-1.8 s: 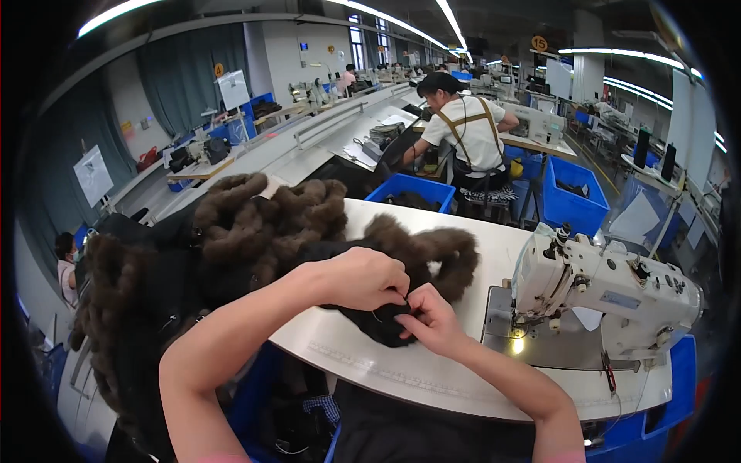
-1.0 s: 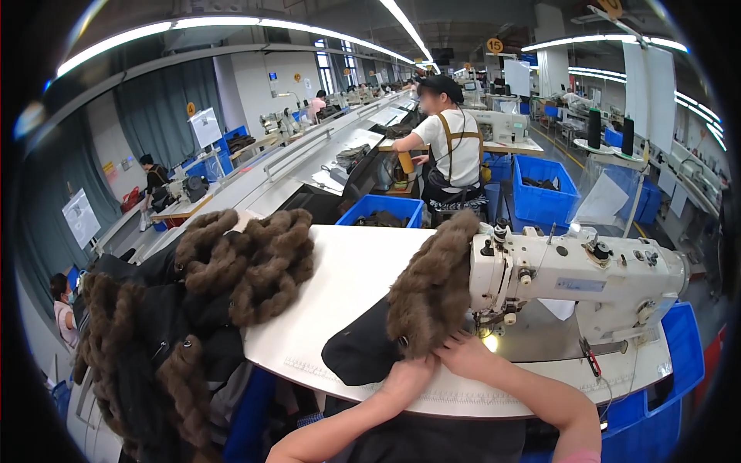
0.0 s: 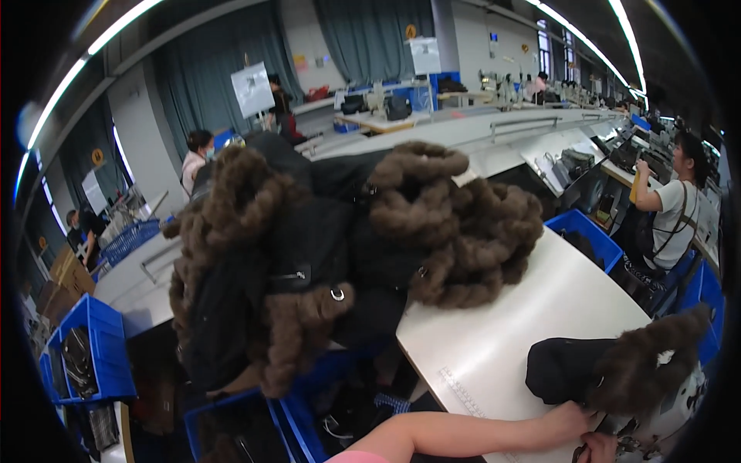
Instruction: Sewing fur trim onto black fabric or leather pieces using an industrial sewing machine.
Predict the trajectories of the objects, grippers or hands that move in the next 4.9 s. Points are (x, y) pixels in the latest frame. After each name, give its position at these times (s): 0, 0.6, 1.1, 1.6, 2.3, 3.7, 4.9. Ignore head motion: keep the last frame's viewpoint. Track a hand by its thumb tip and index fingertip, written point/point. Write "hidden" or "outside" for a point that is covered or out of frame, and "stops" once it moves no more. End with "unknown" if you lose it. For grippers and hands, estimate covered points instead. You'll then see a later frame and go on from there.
black bag with brown fur handles: (614, 370) (607, 359) (592, 355) (588, 353) (595, 353) (589, 357) (590, 347)
left hand: (579, 430)/(585, 423) (579, 412)/(582, 407) (568, 412)/(574, 408) (567, 410)/(571, 405) (568, 411)/(574, 406) (571, 412)/(585, 402) (574, 402)/(580, 398)
right hand: (588, 448)/(590, 436) (574, 456)/(572, 449) (565, 458)/(560, 452) (569, 449)/(570, 443) (566, 461)/(558, 458) outside/(564, 460) (564, 460)/(558, 458)

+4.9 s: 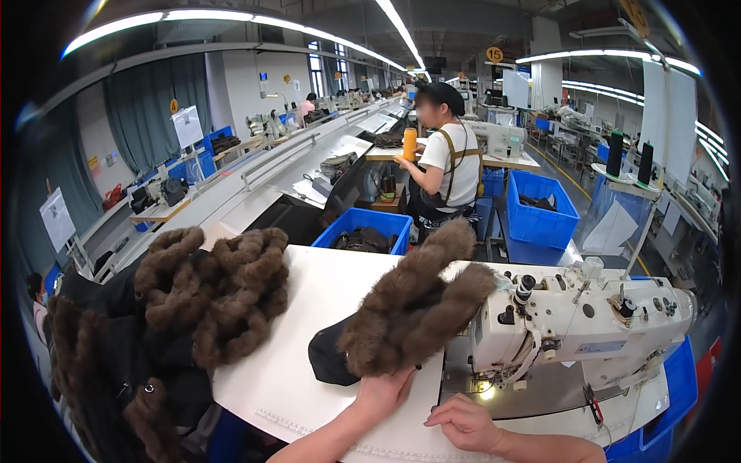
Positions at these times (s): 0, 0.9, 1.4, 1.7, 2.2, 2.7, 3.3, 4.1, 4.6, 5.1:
black bag with brown fur handles: (388, 326) (392, 326) (394, 328) (394, 327) (394, 329) (401, 327) (405, 338) (347, 357) (356, 364) (356, 362)
left hand: (411, 375)/(414, 368) (414, 380)/(414, 373) (415, 379)/(416, 372) (416, 379)/(418, 372) (415, 380)/(419, 371) (417, 381)/(422, 371) (432, 389)/(430, 382) (398, 385)/(396, 384) (375, 412)/(381, 414) (366, 411)/(369, 409)

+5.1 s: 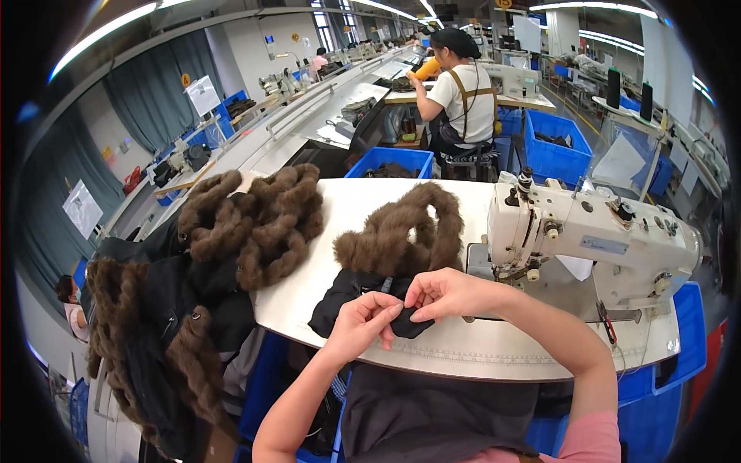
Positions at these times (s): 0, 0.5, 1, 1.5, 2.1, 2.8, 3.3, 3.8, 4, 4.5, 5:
black bag with brown fur handles: (388, 260) (386, 263) (392, 267) (394, 269) (385, 274) (402, 267) (420, 262) (422, 250) stops
left hand: (398, 309)/(401, 309) (399, 314)/(403, 302) (404, 328)/(403, 316) (408, 320)/(405, 314) (397, 335)/(398, 326) (431, 319)/(431, 316) (451, 330)/(455, 318) (465, 324)/(467, 308) (467, 320)/(473, 305) (465, 309)/(473, 294) (464, 311)/(473, 294)
right hand: (415, 319)/(410, 307) (417, 324)/(423, 315) (424, 333)/(428, 323) (426, 326)/(432, 318) (416, 339)/(416, 332) (459, 308)/(455, 305) (482, 317)/(470, 307) (408, 289)/(422, 232) (410, 268)/(417, 224) (518, 286)/(510, 291) (493, 295)/(497, 308)

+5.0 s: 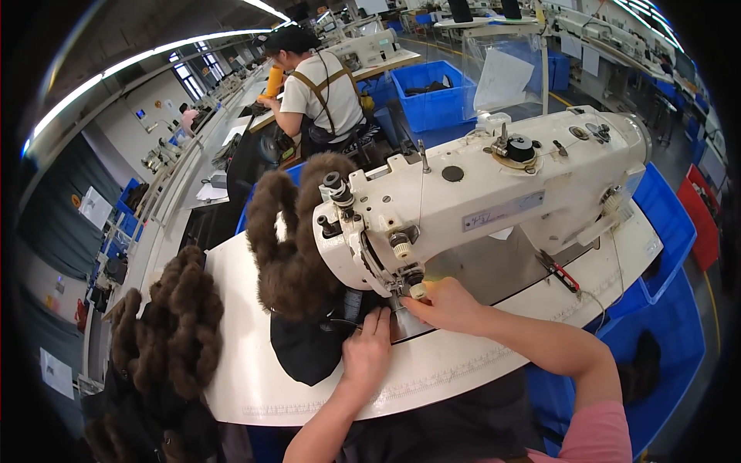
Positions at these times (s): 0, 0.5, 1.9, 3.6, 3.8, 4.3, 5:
black bag with brown fur handles: (310, 289) (313, 296) (315, 303) (309, 366) (307, 371) (306, 363) (311, 355)
left hand: (386, 328)/(386, 308) (388, 332)/(390, 310) (397, 316)/(396, 298) (369, 347)/(366, 328) (365, 346)/(362, 336) (359, 393)/(360, 379) (346, 418)/(348, 412)
right hand: (406, 301)/(419, 310) (395, 302)/(404, 314) (406, 294)/(418, 310) (416, 343)/(395, 338) (388, 338)/(389, 326) (370, 359)/(372, 378) (380, 396)/(371, 398)

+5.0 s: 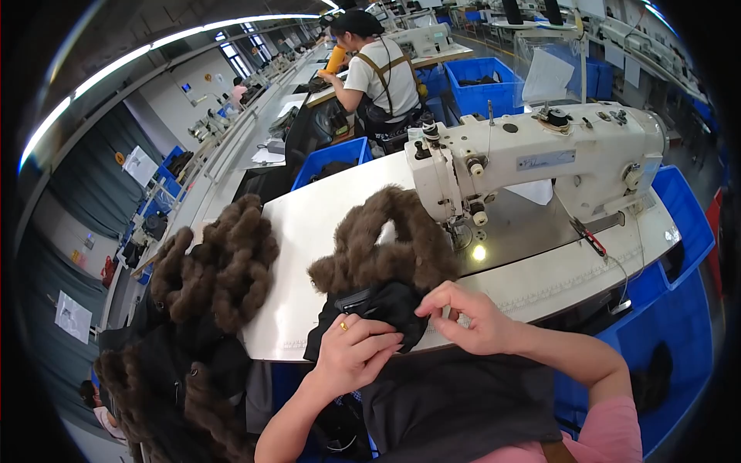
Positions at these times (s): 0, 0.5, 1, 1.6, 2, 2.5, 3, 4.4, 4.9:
black bag with brown fur handles: (376, 278) (372, 282) (365, 276) (366, 279) (367, 283) (360, 275) (352, 272) (372, 286) (373, 288)
left hand: (396, 348)/(401, 338) (388, 356)/(380, 351) (383, 349)/(380, 332) (390, 346)/(389, 338) (400, 350)/(402, 335) (387, 346)/(389, 335) (381, 342)/(382, 334) (389, 337)/(392, 323) (402, 338)/(404, 323)
right hand: (435, 321)/(426, 324) (407, 348)/(403, 343) (407, 347)/(407, 328) (412, 350)/(413, 339) (422, 348)/(428, 336) (415, 329)/(416, 323) (407, 325)/(404, 318) (416, 338)/(420, 332) (420, 337)/(418, 328)

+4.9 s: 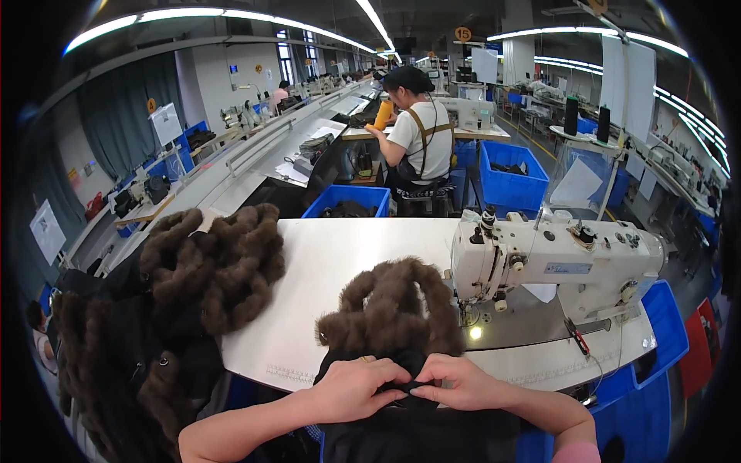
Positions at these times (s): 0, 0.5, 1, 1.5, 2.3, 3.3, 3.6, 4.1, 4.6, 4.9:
black bag with brown fur handles: (386, 341) (386, 333) (387, 328) (393, 322) (392, 325) (390, 321) (390, 318) (390, 313) (384, 316) (378, 316)
left hand: (403, 395)/(407, 381) (382, 376)/(379, 375) (381, 377)/(385, 376) (395, 383)/(399, 382) (401, 374)/(405, 372) (397, 379)/(399, 373) (392, 383)/(395, 380) (398, 376)/(401, 371) (397, 380)/(400, 369) (390, 378)/(400, 371)
right hand: (419, 396)/(417, 388) (400, 384)/(405, 377) (408, 379)/(415, 372) (430, 380)/(439, 377) (430, 385)/(429, 375) (424, 384)/(433, 375) (424, 383)/(435, 378) (424, 374)/(427, 368) (415, 384)/(424, 374) (417, 379)/(422, 369)

